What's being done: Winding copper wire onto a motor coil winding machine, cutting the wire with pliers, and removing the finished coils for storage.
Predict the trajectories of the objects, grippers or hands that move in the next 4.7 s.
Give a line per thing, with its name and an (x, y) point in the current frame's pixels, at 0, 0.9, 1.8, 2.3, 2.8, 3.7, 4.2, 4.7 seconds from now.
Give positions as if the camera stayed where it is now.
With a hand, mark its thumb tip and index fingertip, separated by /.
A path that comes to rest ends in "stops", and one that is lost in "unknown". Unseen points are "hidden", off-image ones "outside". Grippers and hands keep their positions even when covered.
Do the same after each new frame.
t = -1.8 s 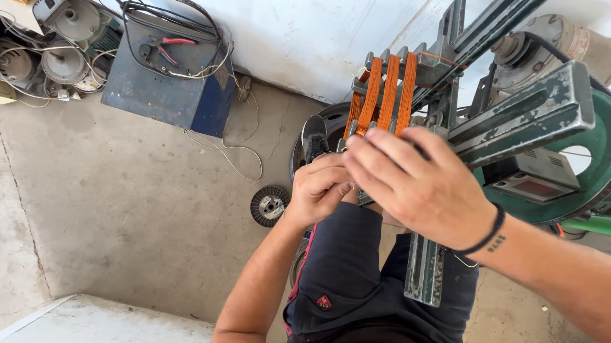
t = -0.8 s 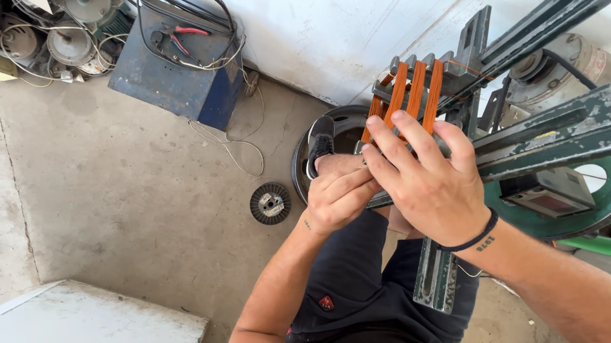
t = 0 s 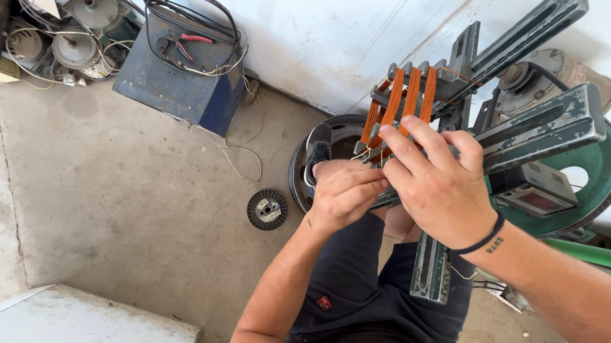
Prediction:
short yellow tie string: (379, 162) (392, 171) (384, 165) (378, 160) (370, 155) (382, 157) (379, 161) (379, 161)
short yellow tie string: (463, 273) (463, 273) (463, 273) (463, 273) (463, 273) (463, 273) (463, 273) (467, 287)
left hand: (377, 187)/(384, 184) (375, 176)/(378, 181) (377, 172)/(379, 172) (371, 173)/(373, 166) (369, 168)/(373, 174) (364, 146)/(359, 151) (337, 202)/(340, 212) (446, 282)/(447, 273)
right hand: (399, 149)/(403, 174) (410, 168)/(418, 192) (397, 163)/(399, 166) (388, 153)/(391, 163) (390, 148)/(388, 158) (410, 169)/(412, 180) (477, 263)/(480, 259) (476, 292)/(480, 278)

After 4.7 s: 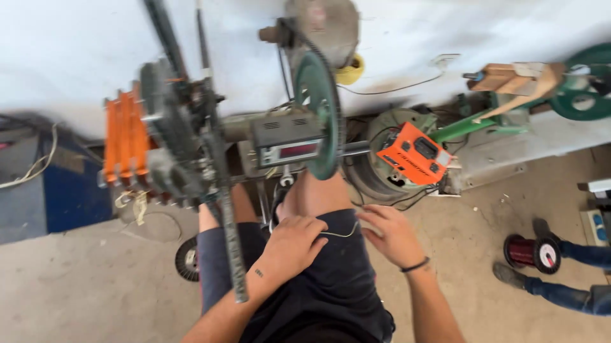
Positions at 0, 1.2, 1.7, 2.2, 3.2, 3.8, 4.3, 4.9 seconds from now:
short yellow tie string: (342, 233) (142, 220) (135, 208) (150, 208) (139, 210) (114, 214) (129, 217) (137, 210)
left hand: (325, 240)/(323, 232) (161, 209)/(167, 213) (161, 202)/(167, 210) (163, 200)/(160, 203) (156, 208)/(175, 199) (173, 200)/(175, 203) (163, 210)/(157, 199) (179, 222)/(168, 203)
right hand: (361, 228)/(357, 215) (276, 252)/(276, 246) (228, 265)/(214, 230) (175, 231)/(173, 175) (200, 261)/(192, 244) (144, 202)/(146, 200) (159, 200)/(191, 211) (175, 197)/(199, 206)

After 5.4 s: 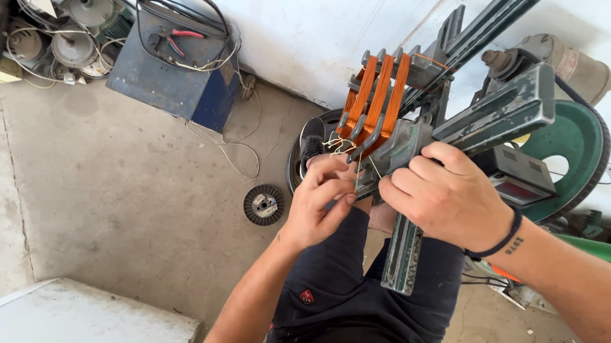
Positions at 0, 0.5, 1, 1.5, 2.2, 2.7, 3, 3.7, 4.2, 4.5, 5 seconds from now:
short yellow tie string: (369, 164) (375, 165) (356, 168) (357, 160) (364, 160) (361, 153) (361, 155) (363, 159) (349, 175) (350, 173) (346, 159)
left hand: (349, 192)/(353, 194) (369, 184)/(375, 173) (345, 165)/(361, 174) (350, 168)/(350, 171) (350, 183)/(362, 181) (336, 146)/(336, 147) (357, 171)/(361, 177) (359, 167)/(368, 170) (352, 173)/(356, 173) (352, 172)/(355, 172) (341, 165)/(339, 169)
right hand: (406, 171)/(405, 190) (384, 181)/(385, 183) (359, 159)/(368, 161) (362, 150)/(377, 169) (369, 163)/(383, 178) (384, 170)/(395, 185) (384, 172)/(391, 181) (377, 177)/(382, 183) (369, 150)/(363, 152) (360, 156)/(362, 152) (361, 147)/(359, 144)

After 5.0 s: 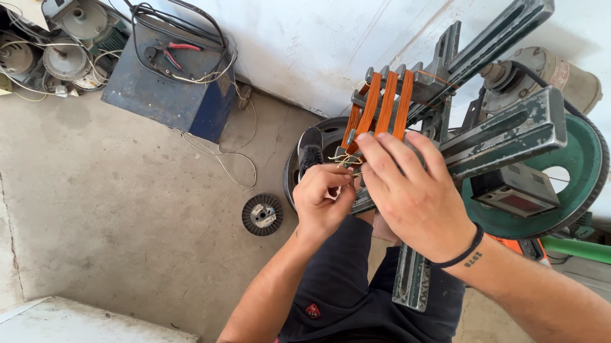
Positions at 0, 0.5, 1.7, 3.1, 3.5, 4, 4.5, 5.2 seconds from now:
metal winding frame with copper coils: (434, 126) (434, 126) (434, 126) (363, 128) (361, 120) (400, 135) (427, 143) (428, 143)
left hand: (349, 179)/(348, 184) (354, 177)/(351, 184) (327, 173)/(315, 133) (332, 167)/(335, 149) (313, 163)/(308, 176) (327, 183)/(337, 195) (337, 199)/(301, 148) (334, 173)/(332, 145)
right hand: (373, 164)/(370, 161) (362, 164)/(363, 168) (421, 292)/(404, 267) (363, 215)/(383, 185) (368, 224)/(386, 190) (380, 271)/(388, 223) (394, 282)/(389, 225) (392, 280)/(388, 221)

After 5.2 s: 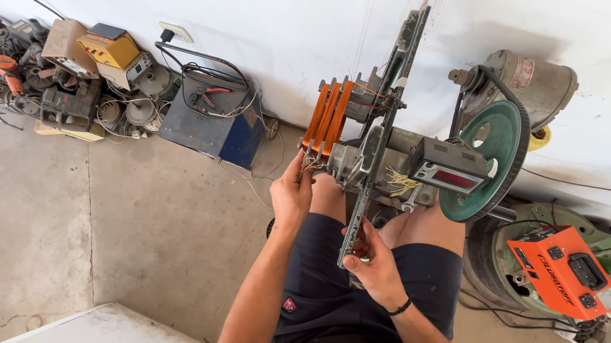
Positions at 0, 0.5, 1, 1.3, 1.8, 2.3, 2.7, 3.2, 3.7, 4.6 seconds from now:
red and black cutting pliers: hidden hidden hidden hidden (500, 152) (572, 216) (404, 271) (319, 200) (308, 171) (306, 176)
short yellow tie string: (309, 164) (308, 163) (308, 163) (305, 163) (301, 163) (297, 162) (307, 160) (308, 159) (306, 160) (303, 161)
short yellow tie string: (316, 167) (315, 166) (314, 167) (311, 167) (306, 166) (302, 166) (312, 164) (314, 163) (309, 165) (301, 164)
left hand: (306, 171)/(304, 149) (301, 168)/(311, 181) (300, 173)/(304, 189) (284, 172)/(293, 186) (277, 173)/(288, 188) (287, 172)/(291, 185) (298, 167)/(301, 184) (302, 167)/(305, 185) (299, 167)/(304, 184) (291, 165)/(298, 182)
right hand: (347, 259)/(358, 214) (353, 255)/(357, 211) (422, 264)/(415, 249) (513, 171)/(528, 156) (473, 171)/(478, 181) (559, 250)/(552, 233) (397, 303)/(385, 264) (317, 238)/(306, 234) (295, 207)/(297, 204) (299, 212)/(298, 212)

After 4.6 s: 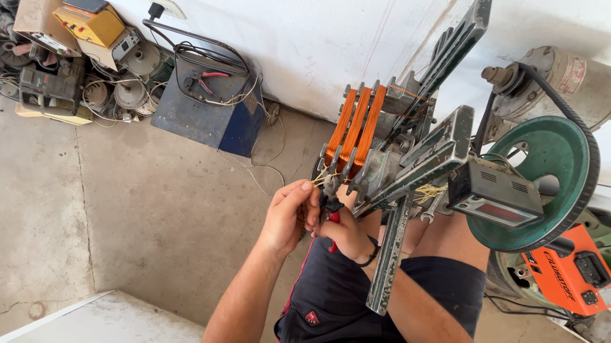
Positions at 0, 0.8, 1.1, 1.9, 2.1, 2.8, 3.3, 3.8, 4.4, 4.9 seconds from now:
metal winding frame with copper coils: (406, 151) (406, 151) (406, 151) (406, 151) (406, 151) (390, 154) (391, 145) (392, 133) (401, 133) (395, 132)
red and black cutting pliers: (331, 205) (322, 207) (323, 200) (396, 292) (426, 299) (498, 256) (566, 180) (498, 239) stops
green pulley wheel with crank: (535, 185) (535, 185) (535, 185) (535, 185) (535, 185) (535, 185) (535, 185) (523, 178) stops
left hand: (308, 182)/(316, 201) (303, 180)/(308, 199) (301, 178)/(307, 198) (352, 252)/(350, 256) (430, 231)/(396, 244) (347, 225)/(382, 235) (358, 268)/(332, 225) (311, 203)/(309, 179) (334, 168)/(323, 147) (321, 192)/(322, 189)
right hand: (314, 228)/(313, 228) (305, 223)/(309, 228) (305, 219)/(307, 222) (381, 309)/(366, 290) (417, 324)/(399, 299) (498, 245)/(499, 232) (566, 164)/(554, 169) (505, 222)/(501, 243) (507, 225)/(497, 225) (505, 226)/(495, 241)

